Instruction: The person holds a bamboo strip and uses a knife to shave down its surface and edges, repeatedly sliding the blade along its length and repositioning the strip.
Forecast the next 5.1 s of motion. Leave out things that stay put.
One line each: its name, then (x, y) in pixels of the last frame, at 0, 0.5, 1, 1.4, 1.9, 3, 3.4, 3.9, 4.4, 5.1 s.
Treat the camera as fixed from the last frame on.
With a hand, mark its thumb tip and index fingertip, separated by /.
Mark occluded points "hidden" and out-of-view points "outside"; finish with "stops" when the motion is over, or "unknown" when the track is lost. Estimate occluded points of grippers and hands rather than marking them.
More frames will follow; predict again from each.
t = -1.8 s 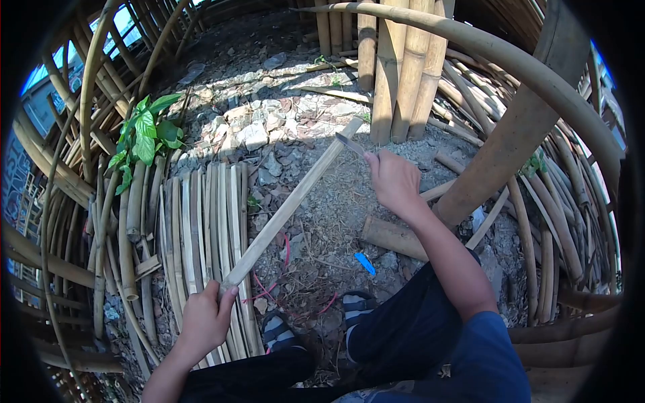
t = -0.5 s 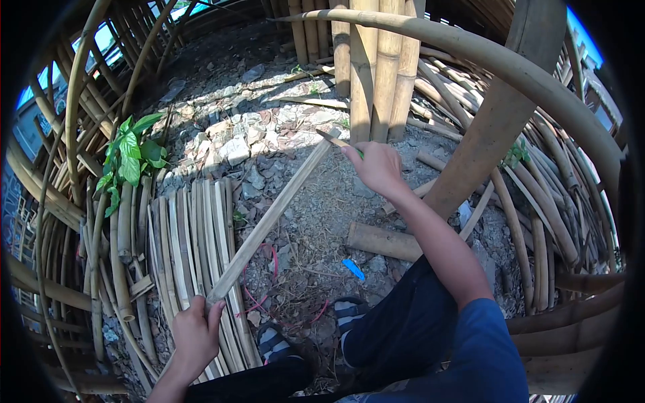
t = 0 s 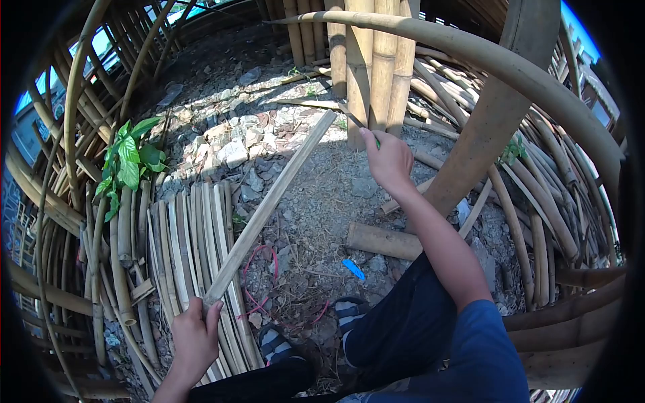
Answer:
long flat bamboo strip: (262, 214) (268, 219) (271, 223) (251, 195) (252, 201) (258, 216) (259, 217) (258, 213) (258, 211) (273, 206)
knife with green handle: (363, 128) (347, 146) (343, 150) (353, 150) (253, 268) (256, 265) (254, 270) (270, 235) (302, 179) (307, 191)
left hand: (216, 304)/(203, 319) (219, 309)/(204, 323) (220, 307)/(204, 320) (206, 300)/(195, 314) (218, 290)/(208, 309) (222, 288)/(216, 313) (222, 291)/(219, 316) (218, 292)/(216, 316) (214, 296)/(215, 319) (216, 303)/(219, 329)
right hand: (362, 132)/(368, 143) (343, 148)/(353, 157) (341, 151)/(355, 163) (353, 152)/(364, 166) (257, 278)/(275, 268) (259, 263)/(281, 259) (254, 273)/(279, 272) (271, 238)/(291, 243) (297, 190)/(317, 199) (311, 181)/(331, 194)

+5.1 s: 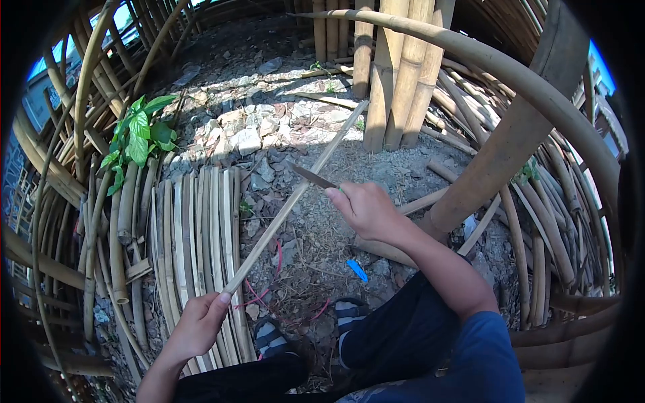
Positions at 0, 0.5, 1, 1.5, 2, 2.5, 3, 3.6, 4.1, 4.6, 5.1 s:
long flat bamboo strip: (294, 197) (295, 211) (288, 200) (289, 209) (284, 204) (281, 207) (290, 206) (288, 205) (288, 197) (283, 204) (274, 201)
knife with green handle: (331, 186) (376, 128) (407, 130) (280, 258) (304, 215) (310, 197) (301, 218) (353, 143) (383, 130) (288, 246) (311, 194)
right hand: (338, 177)/(354, 192) (372, 136)/(380, 156) (406, 130)/(410, 151) (284, 258)/(305, 265) (302, 226)/(322, 235) (308, 209)/(322, 224) (312, 212)/(331, 223) (354, 152)/(365, 170) (385, 131)/(387, 154) (290, 248)/(314, 254) (301, 215)/(320, 226)

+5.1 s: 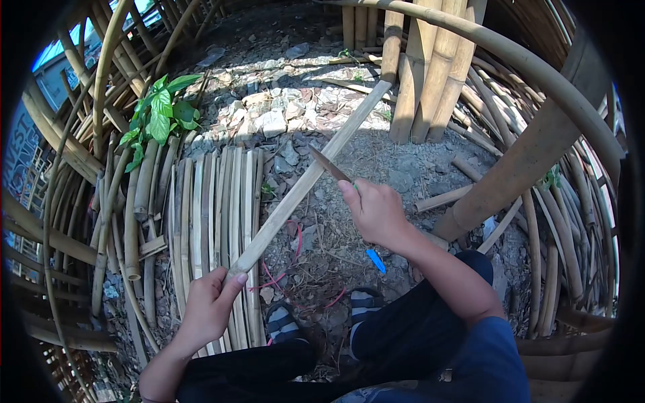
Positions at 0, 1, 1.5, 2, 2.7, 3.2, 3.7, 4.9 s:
long flat bamboo strip: (305, 182) (318, 182) (324, 192) (338, 182) (330, 177) (324, 173) (331, 186) (332, 186)
knife with green handle: (344, 178) (339, 188) (398, 120) (438, 127) (386, 146) (339, 201) (405, 122) (394, 133)
left hand: (244, 273)/(235, 296) (246, 276)/(237, 300) (252, 279)/(248, 300) (256, 281)/(248, 303) unknown
right hand: (333, 198)/(350, 212) (349, 180)/(365, 194) (395, 136)/(403, 155) (442, 126)/(442, 146) (378, 162)/(387, 181) (350, 193)/(366, 208) (399, 135)/(406, 158) (396, 140)/(403, 163)

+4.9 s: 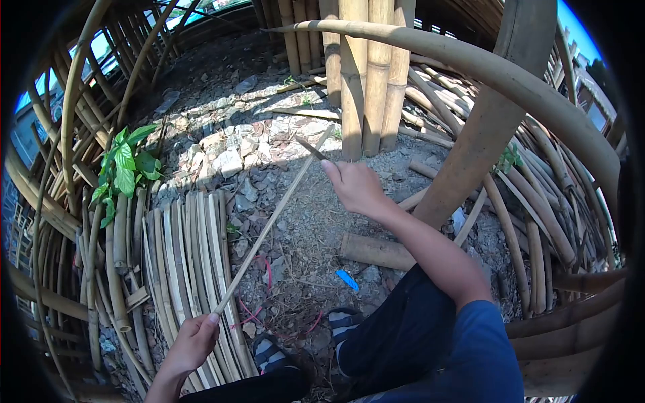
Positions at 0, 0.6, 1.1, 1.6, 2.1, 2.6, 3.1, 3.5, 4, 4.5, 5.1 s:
long flat bamboo strip: (270, 223) (274, 227) (269, 216) (273, 227) (272, 228) (264, 221) (270, 230) (269, 226) (272, 229) (273, 236) hidden
knife with green handle: (324, 159) (324, 169) (306, 199) (295, 231) (257, 293) (282, 245) (286, 241) (275, 262) (295, 224) (323, 190) (335, 169)
right hand: (324, 167)/(340, 186) (331, 162)/(347, 179) (308, 203)/(324, 219) (288, 245)/(308, 256) (261, 292)/(286, 291) (274, 260)/(297, 269) (287, 244)/(307, 255) (276, 268)/(300, 276) (295, 236)/(316, 251) (321, 199)/(336, 217) (337, 174)/(352, 191)

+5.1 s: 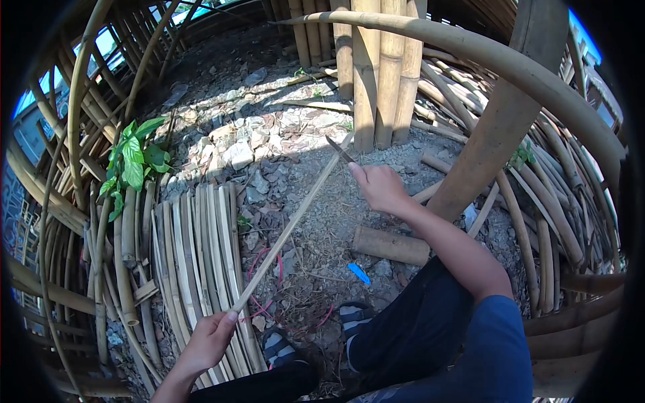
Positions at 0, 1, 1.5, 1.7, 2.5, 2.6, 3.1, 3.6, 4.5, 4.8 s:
long flat bamboo strip: hidden (272, 227) (282, 232) (295, 233) (262, 220) (262, 221) (263, 223) (264, 226) stops
knife with green handle: (351, 161) (271, 272) (281, 269) (264, 306) (420, 185) (440, 164) (405, 205) (389, 201) (383, 218) (376, 227)
right hand: (353, 166)/(367, 183) (273, 285)/(284, 293) (280, 277)/(295, 305) (270, 301)/(291, 324) (415, 197)/(404, 196) (435, 170)/(421, 177) (405, 194)/(400, 198) (395, 185)/(396, 187) (390, 204)/(394, 210) (388, 216)/(392, 223)

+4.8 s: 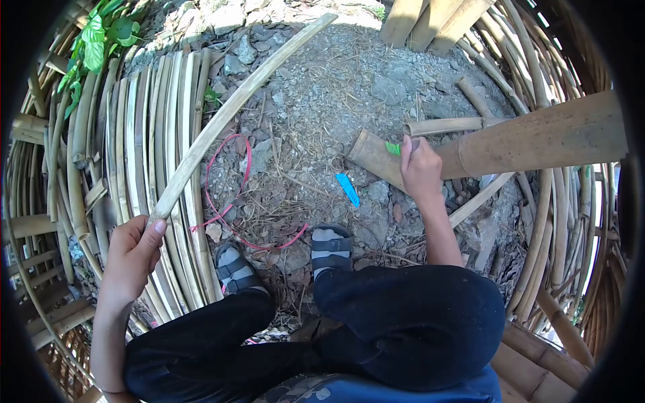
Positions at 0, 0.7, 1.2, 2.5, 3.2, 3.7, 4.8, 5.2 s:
long flat bamboo strip: (226, 111) (227, 109) (230, 107) (225, 96) (236, 105) hidden (237, 100) (235, 97)
knife with green handle: (403, 147) (400, 153) (459, 131) (436, 140) (409, 151) (413, 147) (405, 148) (411, 143)
right hand: (427, 140)/(426, 151) (408, 135)/(417, 145) (469, 124)/(470, 136) (433, 135)/(432, 143) (419, 134)/(424, 147) (420, 135)/(424, 138) (409, 137)/(411, 143) (409, 143)/(411, 144)

